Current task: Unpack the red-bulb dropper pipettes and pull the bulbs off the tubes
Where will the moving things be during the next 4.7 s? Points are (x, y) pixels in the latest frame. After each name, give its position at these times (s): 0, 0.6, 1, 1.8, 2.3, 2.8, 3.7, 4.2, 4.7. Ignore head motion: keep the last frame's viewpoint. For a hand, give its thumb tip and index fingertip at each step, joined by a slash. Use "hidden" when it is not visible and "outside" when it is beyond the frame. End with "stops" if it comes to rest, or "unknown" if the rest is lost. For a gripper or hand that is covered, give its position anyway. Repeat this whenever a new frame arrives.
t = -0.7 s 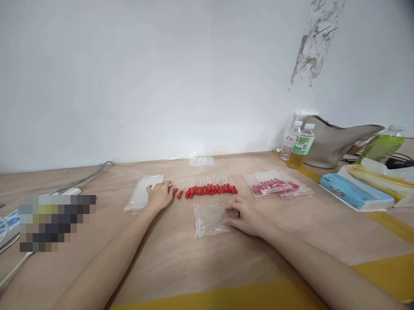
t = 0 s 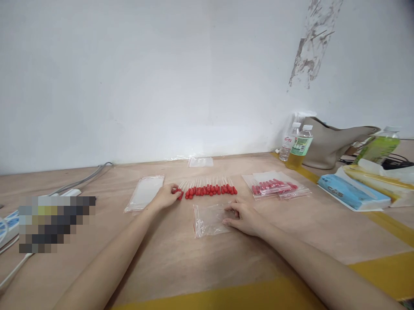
clear zip bag: (213, 220) (213, 220) (213, 220) (212, 220) (216, 224) (192, 213) (147, 192) stops
clear zip bag: (271, 183) (271, 183) (271, 183) (271, 183) (272, 184) (269, 183) (208, 224) (202, 233) (203, 232)
left hand: (180, 192)/(180, 189) (185, 187)/(186, 190) (185, 189)/(187, 191) (205, 234)/(211, 213) (204, 227)/(201, 215) unknown
right hand: (225, 221)/(225, 212) (225, 222)/(224, 212) (226, 220)/(225, 210) (223, 232)/(218, 207) (269, 193)/(259, 185) (272, 181)/(270, 182) (221, 220)/(222, 215) (214, 223)/(216, 216) (220, 221)/(217, 211)

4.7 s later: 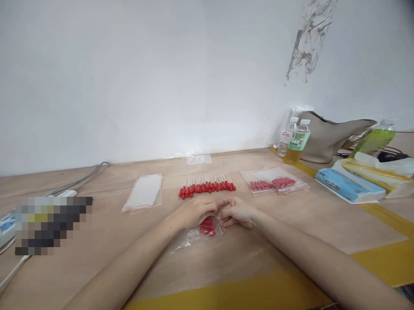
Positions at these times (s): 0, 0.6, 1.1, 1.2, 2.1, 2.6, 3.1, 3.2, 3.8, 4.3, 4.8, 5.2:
clear zip bag: (202, 230) (197, 227) (195, 231) (195, 231) (200, 218) (197, 217) (196, 218) (197, 218) (197, 217) (198, 217) (200, 220) (202, 219)
bunch of red-bulb pipettes: hidden hidden hidden hidden (204, 212) (202, 211) (228, 195) (232, 182) (223, 183) (230, 185) stops
bunch of red-bulb pipettes: hidden hidden hidden hidden hidden hidden (199, 218) (199, 218) (199, 218) (199, 218) (203, 218) (209, 212)
left hand: (216, 212)/(215, 218) (211, 211)/(217, 211) (214, 214)/(214, 220) (214, 215)/(212, 222) (198, 223)/(202, 203) (196, 223)/(197, 203) (192, 225)/(197, 204) (192, 227)/(198, 206) (193, 229)/(199, 208) unknown
right hand: (219, 218)/(216, 209) (217, 215)/(210, 217) (220, 216)/(218, 222) (221, 215)/(218, 222) (212, 213)/(207, 213) (205, 216)/(201, 209) (237, 189)/(234, 186) (242, 179)/(239, 175) (221, 189)/(216, 182) (208, 218)/(205, 214) (209, 230)/(210, 220) (212, 215)/(211, 215)

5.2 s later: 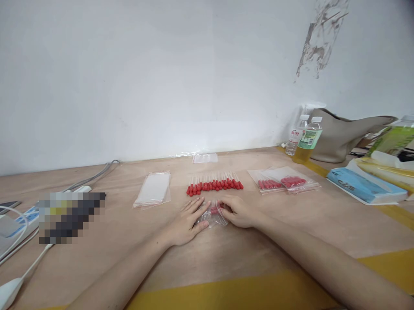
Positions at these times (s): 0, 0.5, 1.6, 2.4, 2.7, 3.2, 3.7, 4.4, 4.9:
clear zip bag: (211, 215) (211, 215) hidden (207, 214) (205, 213) (170, 187) (157, 187) (152, 189) (152, 189)
clear zip bag: (266, 180) (266, 180) (266, 180) (266, 180) (266, 180) (265, 179) (256, 215) (219, 213) (220, 214)
bunch of red-bulb pipettes: (217, 209) (227, 204) (241, 180) (241, 182) (241, 182) (241, 182) (241, 182) hidden hidden
right hand: (220, 212)/(219, 212) (231, 206)/(227, 202) (238, 185)/(237, 180) (220, 226)/(208, 217) (248, 190)/(242, 188) (272, 186)/(272, 187) (246, 216)/(253, 218) (203, 209)/(205, 216) (200, 212)/(206, 218)

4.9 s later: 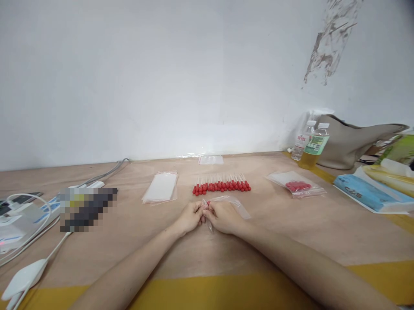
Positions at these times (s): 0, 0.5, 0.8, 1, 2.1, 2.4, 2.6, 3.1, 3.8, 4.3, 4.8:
bunch of red-bulb pipettes: hidden hidden hidden hidden hidden hidden (219, 204) (217, 207) (207, 200) (177, 177) (190, 188)
left hand: (210, 204)/(206, 214) (209, 204)/(204, 214) (209, 206)/(204, 212) (204, 206)/(201, 207) (215, 219)/(217, 209) (213, 212)/(217, 209) (214, 216)/(218, 209) (213, 215)/(217, 210) (200, 200)/(202, 195) (175, 180)/(175, 175) (194, 195)/(191, 184)
right hand: (206, 210)/(211, 216) (208, 205)/(212, 214) (212, 200)/(217, 208) (227, 202)/(231, 204) (233, 208)/(235, 205) stops

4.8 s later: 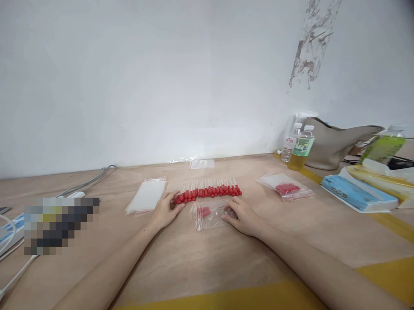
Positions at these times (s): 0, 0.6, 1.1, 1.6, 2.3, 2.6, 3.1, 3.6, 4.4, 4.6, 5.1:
clear zip bag: (213, 214) (215, 217) (215, 217) (214, 217) (213, 217) (213, 217) (215, 219) (219, 220) (151, 194) stops
clear zip bag: (284, 186) (284, 186) (284, 186) (284, 186) (284, 186) (284, 186) (284, 186) (284, 186) (264, 179) (225, 207) (209, 233)
bunch of red-bulb pipettes: (209, 211) (209, 211) (208, 213) (197, 208) (173, 194) (176, 196) (177, 195) (177, 195) (177, 195) hidden hidden
left hand: (183, 203)/(181, 191) (204, 219)/(209, 210) (208, 218)/(205, 218) (192, 209)/(195, 206) (177, 193)/(176, 192) (177, 193)/(176, 193) (209, 227)/(215, 209) (204, 215)/(203, 209) (146, 190)/(139, 185) (179, 204)/(177, 204) (206, 246)/(210, 223)
right hand: (225, 215)/(227, 213) (225, 215)/(222, 207) (226, 217)/(220, 206) (227, 217)/(220, 208) (227, 216)/(221, 210) (227, 216)/(221, 209) (222, 226)/(216, 206) (244, 195)/(240, 194) (274, 170)/(273, 168) (238, 194)/(236, 189) (223, 237)/(216, 227)

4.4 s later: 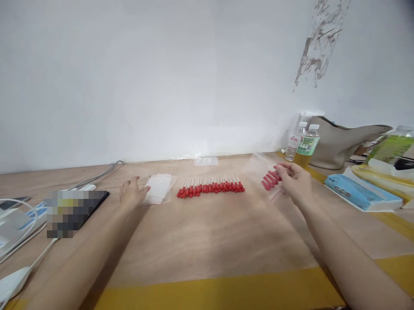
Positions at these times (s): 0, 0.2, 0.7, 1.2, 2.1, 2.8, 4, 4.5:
clear zip bag: (267, 177) (228, 202) (212, 225) (219, 209) (224, 221) (222, 226) (217, 218) (220, 212)
left hand: (153, 185)/(146, 180) (183, 198)/(182, 198) (209, 236)/(213, 217) (207, 208)/(200, 201) (211, 217)/(211, 212) (209, 212)/(207, 210) (199, 212)/(202, 206) (208, 213)/(211, 210)
right hand: (276, 168)/(276, 165) (241, 190)/(239, 185) (226, 229)/(219, 220) (222, 233)/(214, 211) (208, 210)/(205, 213) (209, 208)/(207, 210) (226, 235)/(225, 212) (232, 216)/(230, 209)

